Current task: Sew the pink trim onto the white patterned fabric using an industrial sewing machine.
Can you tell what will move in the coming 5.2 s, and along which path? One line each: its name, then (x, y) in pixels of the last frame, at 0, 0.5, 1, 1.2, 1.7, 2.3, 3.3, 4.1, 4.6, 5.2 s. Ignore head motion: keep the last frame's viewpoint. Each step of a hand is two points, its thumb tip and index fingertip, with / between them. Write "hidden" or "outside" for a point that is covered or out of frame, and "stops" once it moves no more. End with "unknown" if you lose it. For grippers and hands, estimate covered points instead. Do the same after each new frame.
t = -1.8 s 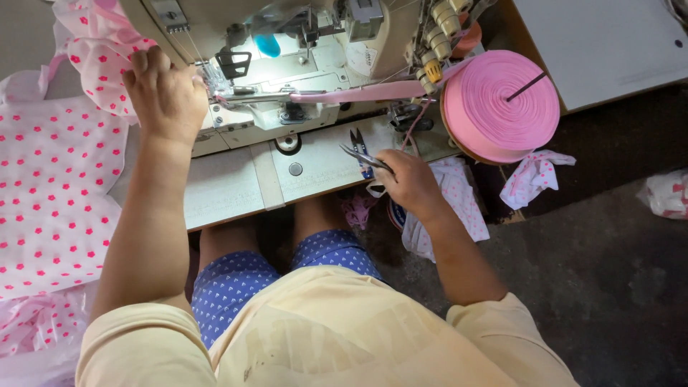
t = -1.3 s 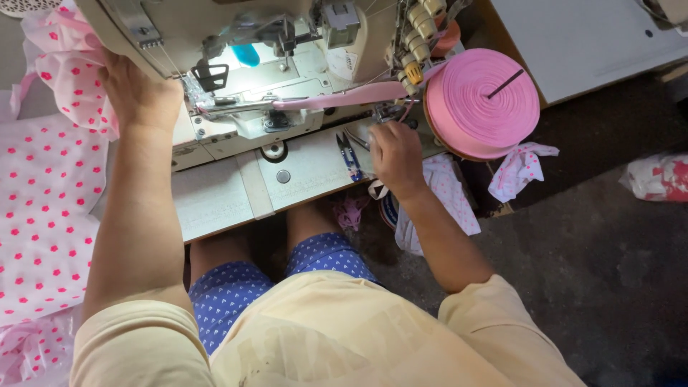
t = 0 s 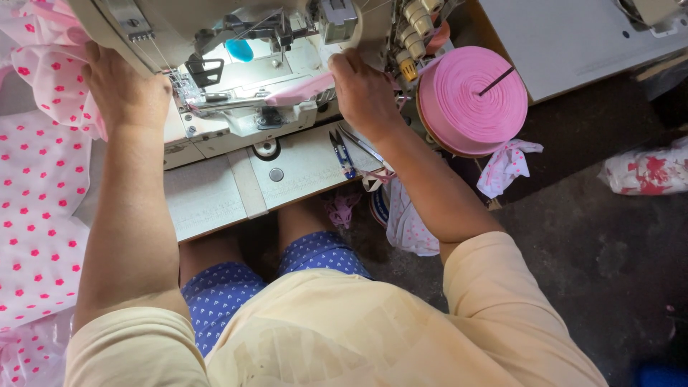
metal tweezers: (363, 146) (363, 146) (363, 146) (363, 146) (363, 146) (363, 146) (363, 146) (363, 146) (357, 144) (348, 146)
blue-handled thread snips: (343, 155) (343, 155) (343, 155) (343, 155) (326, 155) (306, 156) (315, 162) (308, 159) (311, 166) (311, 166)
left hand: (149, 84)/(126, 35) (141, 71)/(117, 22) (138, 65)/(117, 22) (140, 67)/(118, 23) (141, 63)/(113, 23) (152, 72)/(114, 32) (143, 64)/(117, 25) (140, 70)/(115, 46) (150, 68)/(126, 44) (121, 57)/(120, 30)
right hand: (338, 69)/(340, 75) (328, 99)/(321, 71) (275, 91)/(283, 98) (291, 97)/(287, 87) (280, 115)/(275, 110) (320, 161)/(316, 159) (283, 93)/(280, 100) (314, 168)/(318, 159) (355, 150)/(365, 148) (369, 157)/(363, 146)

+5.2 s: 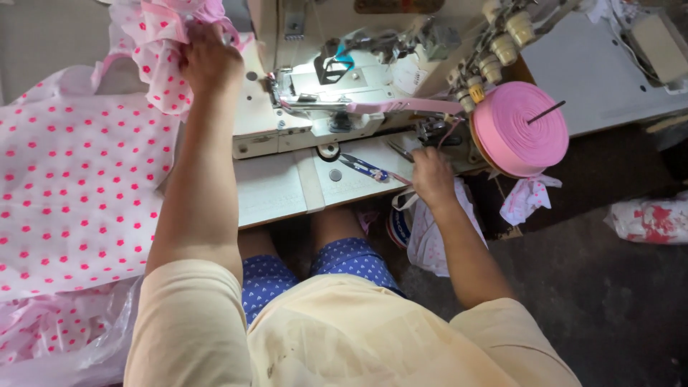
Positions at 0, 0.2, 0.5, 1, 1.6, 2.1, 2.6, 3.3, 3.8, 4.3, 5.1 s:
blue-handled thread snips: (363, 168) (363, 168) (373, 152) (378, 155) stops
bunched floral fabric with pink trim: (163, 48) (176, 53) (163, 73) (163, 73) (153, 53) (137, 49) stops
white fabric piece with pink flowers: (81, 188) (81, 188) (81, 188) (91, 200) (92, 211) (92, 204) (95, 205) (217, 193) (232, 183) (226, 181) (251, 153)
left hand: (222, 51)/(223, 29) (176, 34)/(176, 29) (97, 123)/(100, 109) (111, 193)/(99, 182) (148, 151)/(134, 149) (142, 152)/(143, 145) (124, 152)/(124, 144) (217, 133)/(219, 119) (259, 130)/(267, 115) (286, 149)/(281, 119) (279, 138)/(289, 122)
right hand: (419, 165)/(413, 155) (399, 169)/(392, 163) (364, 166)/(362, 159) (229, 200)/(215, 193) (176, 96)/(173, 74) (143, 155)/(150, 146) (168, 129)/(178, 135) (242, 204)/(236, 202) (267, 190)/(271, 186) (276, 187)/(274, 189) (286, 160)/(288, 167)

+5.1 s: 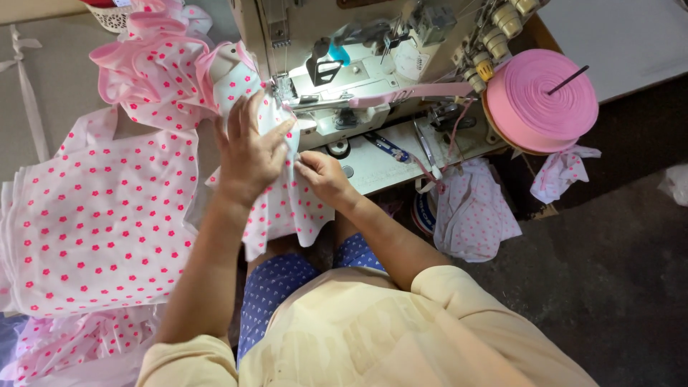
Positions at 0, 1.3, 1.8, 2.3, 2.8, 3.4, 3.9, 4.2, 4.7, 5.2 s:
white fabric piece with pink flowers: (263, 161) (224, 92) (213, 68) stops
white fabric piece with pink flowers: (107, 220) (107, 220) (108, 223) (117, 224) (120, 223) (120, 200) (219, 196) (218, 205) (233, 199) (259, 176)
left hand: (284, 145)/(292, 129) (276, 122)/(262, 97) (143, 136)/(150, 130) (164, 154)/(170, 144) (166, 150)/(171, 150) (134, 148)/(142, 139) (270, 134)/(270, 125) (284, 149)/(283, 127) (296, 134)/(289, 111) (290, 131)/(296, 119)
right hand: (296, 165)/(298, 172) (291, 147)/(290, 154) (289, 169)/(290, 178) (200, 156)/(177, 143) (205, 120)/(189, 92) (164, 183)/(164, 167) (283, 177)/(263, 170) (287, 189)/(279, 187) (303, 173)/(301, 176) (297, 170)/(297, 174)

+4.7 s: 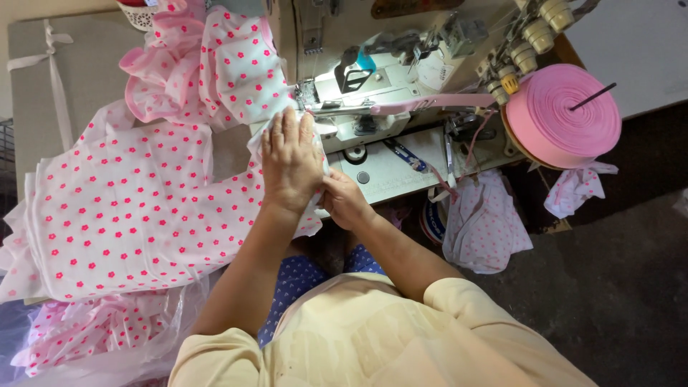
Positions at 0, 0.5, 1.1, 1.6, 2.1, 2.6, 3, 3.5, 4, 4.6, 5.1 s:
white fabric piece with pink flowers: (245, 199) (274, 176) (299, 159) (269, 115) (234, 87) (229, 70) stops
white fabric piece with pink flowers: (113, 204) (113, 204) (113, 204) (113, 204) (113, 204) (114, 209) (118, 210) (107, 181) (216, 202) (232, 192) (269, 178)
left hand: (313, 138)/(307, 114) (307, 134)/(314, 123) (281, 205)/(289, 194) (294, 146)/(304, 130) (291, 108)/(281, 87) (177, 141)/(177, 132) (174, 138)/(181, 139) (97, 158)/(94, 150) (283, 143)/(287, 137) (314, 136)/(306, 112) (304, 147)/(317, 134)
right hand: (316, 177)/(314, 180) (311, 173)/(311, 177) (333, 164)/(335, 169) (297, 158)/(298, 155) (311, 150)/(311, 155) (264, 181)/(262, 180) (202, 125)/(191, 104) (172, 188)/(175, 171) (296, 176)/(289, 169) (317, 163)/(305, 160) (305, 162)/(303, 160)

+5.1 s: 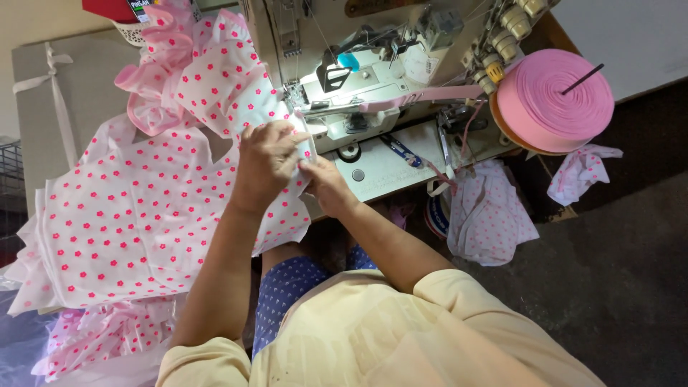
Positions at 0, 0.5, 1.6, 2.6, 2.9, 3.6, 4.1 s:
white fabric piece with pink flowers: (263, 183) (274, 182) (250, 110) (211, 76) stops
white fabric piece with pink flowers: (124, 215) (124, 215) (124, 215) (125, 220) (131, 222) (127, 217) (146, 205)
left hand: (294, 150)/(306, 137) (297, 141)/(306, 127) (289, 149)/(295, 133) (159, 140)/(169, 135) (182, 148)/(185, 148) (155, 154)/(155, 148) (145, 157)/(145, 144)
right hand: (298, 165)/(296, 163) (299, 190)/(299, 193) (288, 157)/(289, 155) (253, 183)/(252, 184) (200, 139)/(184, 113) (167, 160)/(167, 134) (199, 146)/(189, 133)

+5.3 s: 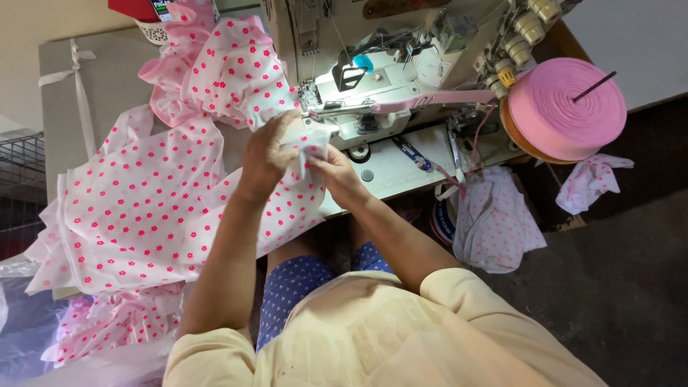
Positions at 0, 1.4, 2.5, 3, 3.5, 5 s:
white fabric piece with pink flowers: (263, 193) (292, 174) (286, 142) (271, 111) (239, 82) (247, 70)
white fabric piece with pink flowers: (138, 210) (138, 210) (138, 210) (138, 210) (138, 210) (124, 176)
left hand: (295, 146)/(300, 110) (302, 137)/(311, 126) (250, 138)/(264, 135) (303, 139)/(300, 119) (290, 94)/(271, 69) (133, 140)/(128, 137)
right hand: (306, 158)/(304, 151) (314, 163)/(313, 167) (322, 152)/(318, 152) (304, 152)/(302, 155) (304, 155)/(303, 171) (179, 205)/(180, 183)

